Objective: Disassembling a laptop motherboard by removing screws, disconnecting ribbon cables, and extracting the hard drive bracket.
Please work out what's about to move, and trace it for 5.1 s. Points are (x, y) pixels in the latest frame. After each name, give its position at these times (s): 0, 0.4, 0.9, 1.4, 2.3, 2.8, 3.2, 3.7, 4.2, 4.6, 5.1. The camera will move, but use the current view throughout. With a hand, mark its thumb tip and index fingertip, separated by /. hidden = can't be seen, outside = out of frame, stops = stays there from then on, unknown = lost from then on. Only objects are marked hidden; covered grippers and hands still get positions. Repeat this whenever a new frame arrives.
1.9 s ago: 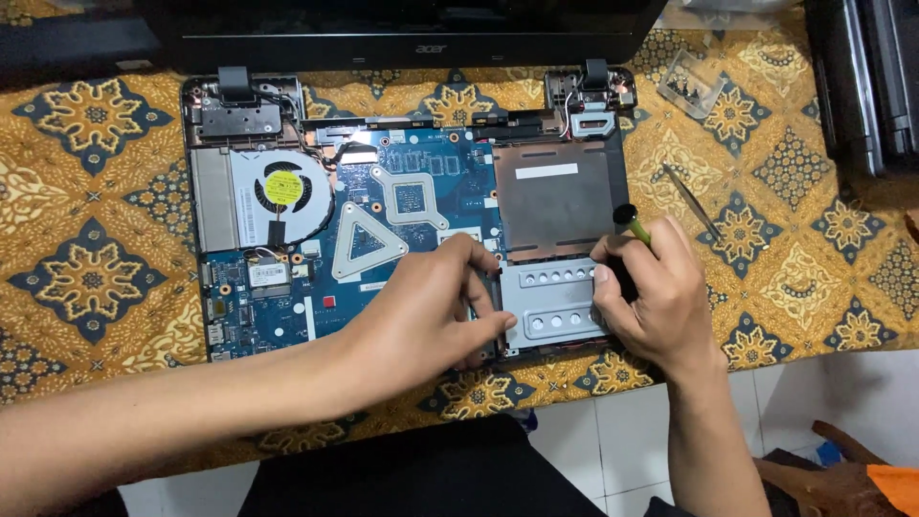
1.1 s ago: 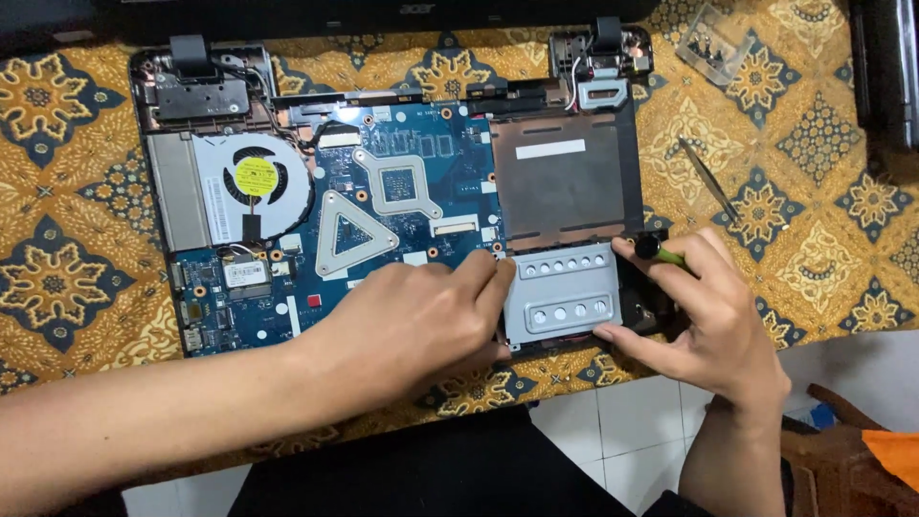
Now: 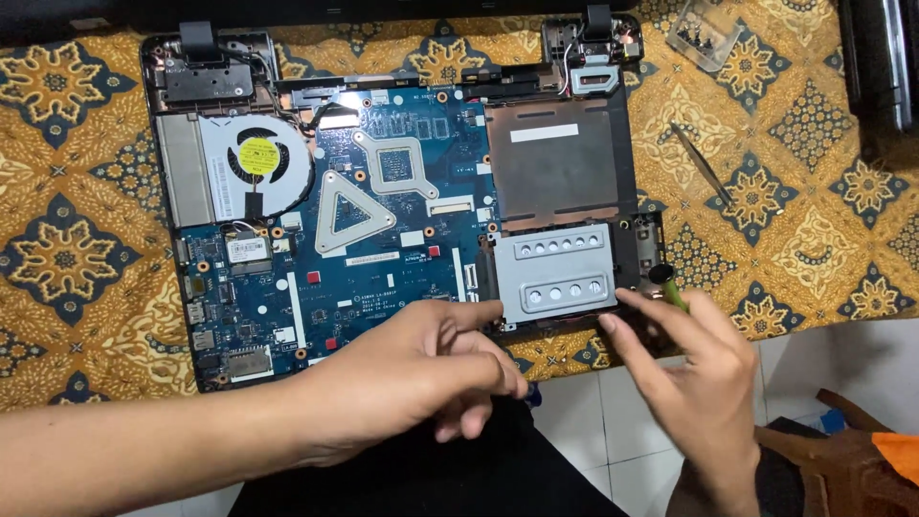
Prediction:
hard drive in metal bracket: (554, 274) (558, 270) (560, 271) (561, 268) (485, 207) (472, 226) (447, 198) (444, 191) (432, 222) (412, 201) (470, 238)
green screwdriver with black cap: (671, 292) (671, 293) (683, 274) (658, 303) (585, 167) (570, 211) (540, 189) (510, 206) (484, 227) (503, 219) (634, 237)
left hand: (515, 376)/(517, 319) (501, 351)/(511, 306) (499, 336)/(526, 316) (496, 339)/(520, 313) (435, 225)/(432, 214) (421, 237)/(394, 244) (398, 203)/(368, 226) (404, 247)/(393, 155) (397, 248)/(378, 179) (345, 164)/(311, 187) (368, 209)/(386, 179)
right hand: (607, 322)/(621, 287) (592, 329)/(618, 288) (593, 319)/(623, 274) (605, 300)/(624, 270) (566, 219)/(558, 219) (538, 267)/(544, 237) (509, 241)/(509, 221) (494, 224)/(465, 215) (469, 249)/(456, 255) (468, 240)/(463, 238) (522, 276)/(533, 238)

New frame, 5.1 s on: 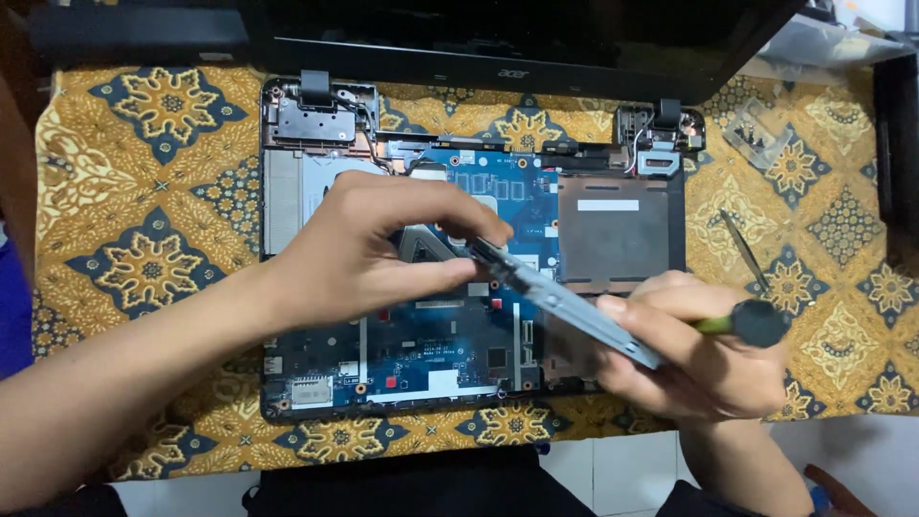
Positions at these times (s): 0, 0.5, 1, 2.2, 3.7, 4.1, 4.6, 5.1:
hard drive in metal bracket: (569, 304) (567, 305) (551, 309) (605, 337) (579, 322) (573, 318) outside outside
green screwdriver with black cap: (722, 326) (714, 310) (728, 276) (646, 234) (747, 290) (733, 275) outside hidden
left hand: (483, 268)/(504, 244) (489, 290)/(498, 269) (473, 327)/(496, 288) (511, 360)/(519, 300) (514, 341)/(539, 301) (512, 330)/(535, 293) (472, 232)/(466, 163) (438, 191)/(431, 144)
right hand: (602, 342)/(623, 311) (616, 336)/(619, 291) (624, 289)/(627, 273) (600, 340)/(594, 292) (619, 361)/(626, 322) (593, 356)/(620, 306) outside outside

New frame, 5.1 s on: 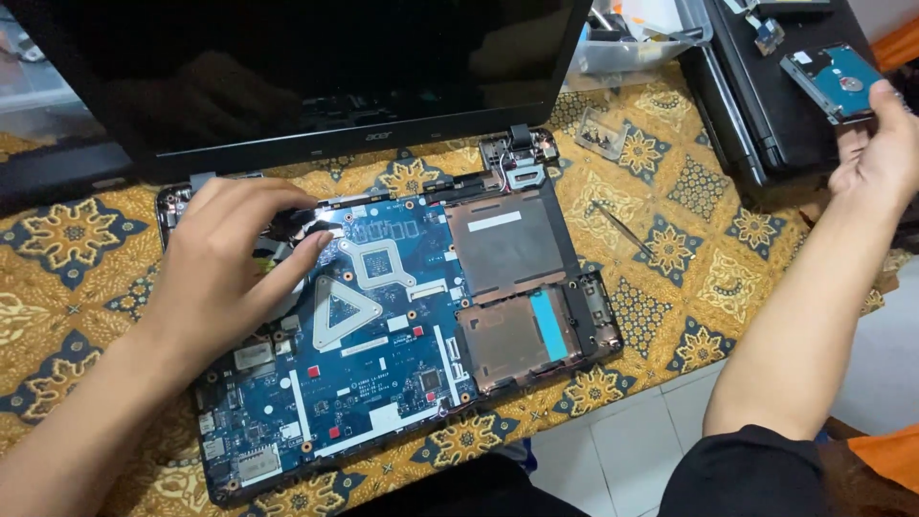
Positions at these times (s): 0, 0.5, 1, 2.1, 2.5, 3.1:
hard drive in metal bracket: (841, 83) (813, 89) stops
green screwdriver with black cap: hidden hidden hidden (639, 116) (652, 112) (699, 113)
left hand: (326, 243)/(310, 206) (308, 231)/(296, 193) (277, 242)/(277, 211) (327, 282)/(327, 257) (412, 422)/(446, 338) (396, 367)/(416, 289)
right hand: (878, 83)/(882, 89) (856, 86)/(858, 110) (691, 68)/(690, 23) (616, 116)/(607, 102) (622, 107)/(620, 103) (657, 119)/(667, 127)

